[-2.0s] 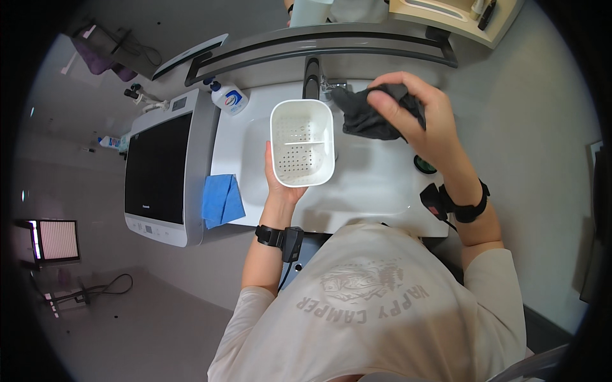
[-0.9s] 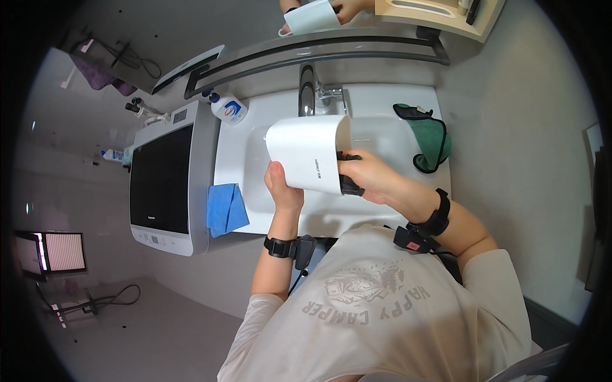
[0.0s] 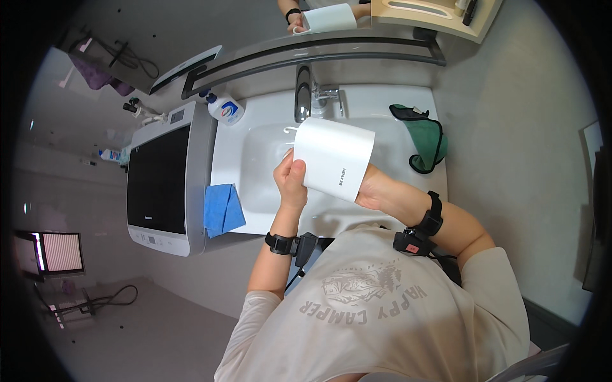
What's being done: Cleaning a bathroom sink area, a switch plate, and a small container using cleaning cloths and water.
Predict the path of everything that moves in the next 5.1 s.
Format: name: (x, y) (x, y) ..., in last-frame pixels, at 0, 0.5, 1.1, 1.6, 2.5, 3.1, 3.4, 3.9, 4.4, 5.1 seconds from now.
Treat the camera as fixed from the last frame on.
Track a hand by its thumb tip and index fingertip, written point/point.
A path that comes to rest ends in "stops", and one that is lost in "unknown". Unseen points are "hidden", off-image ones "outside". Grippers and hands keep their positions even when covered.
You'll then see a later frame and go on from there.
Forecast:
white divided plastic container: (333, 159) (333, 161) (342, 165) (337, 162) (340, 173) (304, 165) (293, 165) (309, 163) (318, 162) (309, 169)
dark gray cleaning cloth: hidden hidden (357, 195) hidden hidden (339, 152) (361, 135) (328, 173) (340, 169) (332, 175)
left hand: (297, 158)/(309, 148) (284, 153)/(308, 147) (293, 146)/(319, 145) (304, 144)/(321, 143) (313, 145)/(325, 149) (272, 148)/(294, 142) (263, 150)/(290, 140) (275, 146)/(300, 140) (285, 147)/(302, 143) (275, 144)/(299, 142)
right hand: (327, 154)/(318, 156) (324, 166)/(313, 163) (335, 199)/(325, 186) (345, 191)/(337, 185) (340, 180)/(328, 173) (365, 151)/(346, 145) (377, 143)/(350, 127) (333, 173)/(318, 162) (337, 170)/(317, 160) (346, 180)/(324, 170)

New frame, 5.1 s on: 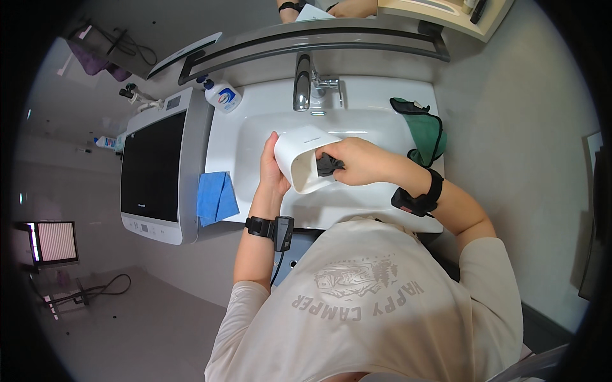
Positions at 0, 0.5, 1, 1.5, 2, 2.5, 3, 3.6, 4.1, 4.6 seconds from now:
white divided plastic container: (305, 159) (296, 152) (284, 144) (313, 141) (320, 146) (331, 156) (328, 154) (303, 148) (303, 135) (312, 133)
dark gray cleaning cloth: (329, 164) (383, 122) (392, 127) (389, 136) (337, 168) (339, 190) (341, 201) (367, 152) (399, 128) (402, 131)
left hand: (271, 132)/(296, 130) (259, 140)/(286, 129) (267, 135)/(294, 124) (265, 131)/(300, 120) (269, 130)/(309, 125) (292, 131)/(315, 133) (289, 133)/(305, 133) (254, 135)/(285, 126) (245, 141)/(274, 116) (249, 139)/(282, 113)
right hand: (343, 171)/(321, 160) (394, 134)/(372, 106) (404, 140)/(380, 108) (403, 154)/(377, 115) (348, 171)/(309, 160) (331, 187)/(324, 183) (333, 187)/(326, 182) (382, 147)/(360, 140) (389, 137)/(361, 74) (368, 138)/(348, 81)

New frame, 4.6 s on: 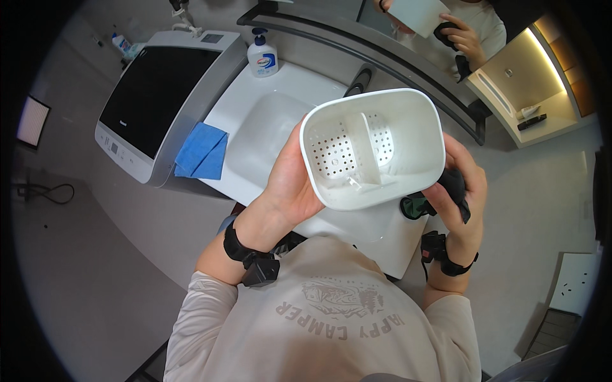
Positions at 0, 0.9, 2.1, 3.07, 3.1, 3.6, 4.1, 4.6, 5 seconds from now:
white divided plastic container: (372, 148) (347, 145) (346, 156) (361, 153) (362, 153) (350, 135) (321, 133) (325, 136) (327, 133)
dark gray cleaning cloth: (451, 191) (437, 201) (439, 199) (408, 145) (408, 145) (421, 145) (408, 161) (407, 155) (446, 145)
left hand: (305, 117)/(355, 114) (335, 138)/(373, 171) (315, 130)/(352, 143) (316, 125)/(351, 145) (316, 125)/(351, 145) (305, 120)/(341, 132) (277, 122)/(308, 134) (281, 122)/(310, 134) (284, 120)/(312, 132)
right hand: (421, 181)/(431, 127) (411, 192)/(423, 145) (422, 201)/(432, 154) (405, 146)/(403, 123) (405, 145)/(404, 122) (412, 146)/(434, 126) (419, 157)/(416, 142) (426, 144)/(419, 135) (471, 115)/(465, 95)

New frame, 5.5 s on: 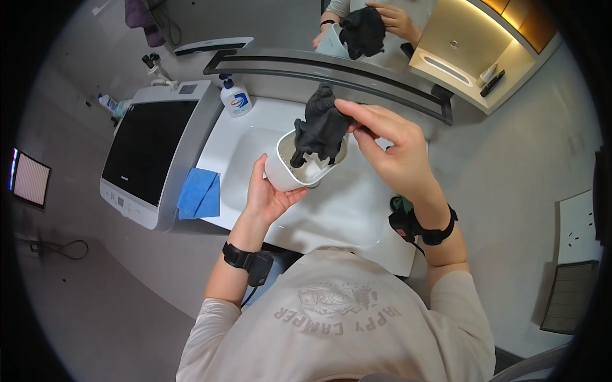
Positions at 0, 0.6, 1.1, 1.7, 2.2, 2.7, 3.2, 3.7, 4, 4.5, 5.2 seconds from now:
white divided plastic container: (302, 162) (303, 158) (309, 171) (299, 177) (296, 124) (274, 128) (290, 128) (292, 126) (286, 124) (297, 125) (298, 120)
dark gray cleaning cloth: (321, 127) (393, 130) (345, 160) (343, 190) (308, 171) (302, 174) (296, 181) (306, 182) (298, 173) (313, 184) (312, 174)
left hand: (264, 152)/(296, 157) (261, 153)/(290, 160) (275, 159)/(303, 173) (264, 145)/(286, 177) (308, 172)/(289, 153) (277, 152)/(266, 141) (283, 152)/(280, 143) (286, 153)/(289, 144) (282, 152)/(285, 146) (295, 156)/(298, 146) (293, 147)/(294, 141)
right hand: (359, 132)/(339, 104) (396, 98)/(404, 97) (324, 146)/(332, 130) (325, 163)/(334, 155) (316, 138)/(317, 134) (315, 153)/(323, 147) (309, 173)/(303, 151) (303, 172)/(301, 139) (306, 172)/(302, 125) (294, 163)/(295, 128) (288, 147)/(292, 133)

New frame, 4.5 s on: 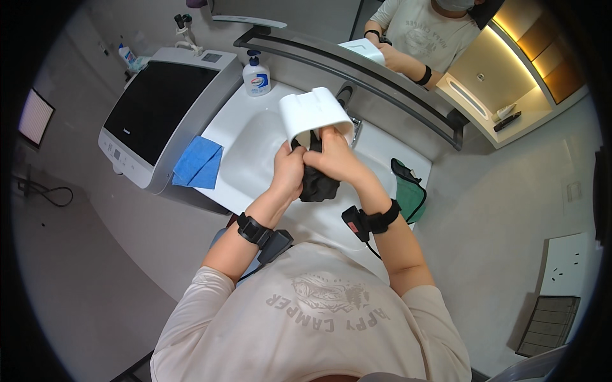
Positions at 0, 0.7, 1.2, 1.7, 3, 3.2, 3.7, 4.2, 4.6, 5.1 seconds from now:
white divided plastic container: (315, 116) (317, 111) (310, 111) (305, 113) (296, 112) (299, 112) (297, 113) (296, 108) (282, 121) (288, 128)
dark gray cleaning cloth: (318, 177) (318, 166) (314, 166) (311, 165) (310, 156) (306, 158) (313, 146) (299, 144) (312, 153) (314, 155)
left hand: (306, 145)/(311, 136) (305, 136)/(307, 131) (299, 137)/(303, 129) (294, 140)/(296, 130) (293, 134)/(292, 131) (291, 136)/(296, 129) (284, 137)/(293, 131) (230, 112)/(277, 117) (251, 106)/(277, 111) (259, 114)/(280, 118)
right hand: (304, 151)/(313, 118) (302, 134)/(307, 123) (297, 134)/(306, 120) (304, 137)/(305, 117) (317, 145)/(317, 120) (306, 156)/(303, 135) (279, 164)/(284, 131) (270, 160)/(281, 125) (273, 177)/(277, 145) (297, 180)/(292, 153)

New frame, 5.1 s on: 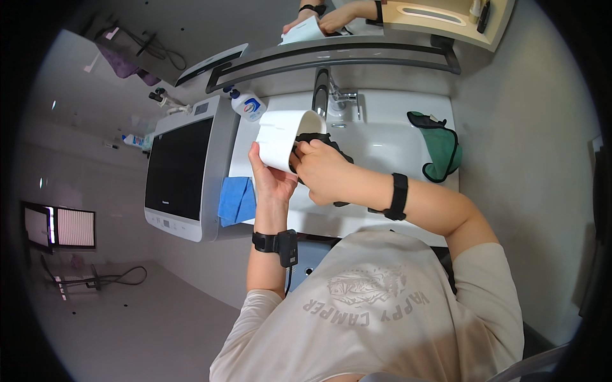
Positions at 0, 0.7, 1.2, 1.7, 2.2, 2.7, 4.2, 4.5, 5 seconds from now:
white divided plastic container: (286, 138) (269, 133) (286, 134) (273, 133) (261, 129) (262, 129) (275, 133) (278, 132) (272, 133)
dark gray cleaning cloth: (320, 151) (296, 152) (334, 145) (318, 137) (305, 130) (308, 138) (319, 161) (307, 179) (313, 160)
left hand: (253, 142)/(276, 133) (236, 143)/(262, 128) (253, 141)/(278, 127) (243, 142)/(265, 127) (233, 142)/(257, 124) (234, 141)/(257, 124) (244, 136)/(271, 122) (247, 134)/(268, 123) (241, 138)/(263, 124)
right hand: (316, 181)/(300, 159) (321, 165)/(302, 143) (311, 167)/(299, 152) (296, 170)/(275, 143) (292, 179)/(278, 154) (274, 177)/(275, 151) (275, 182)/(262, 153) (283, 176)/(274, 163) (284, 176)/(277, 164)

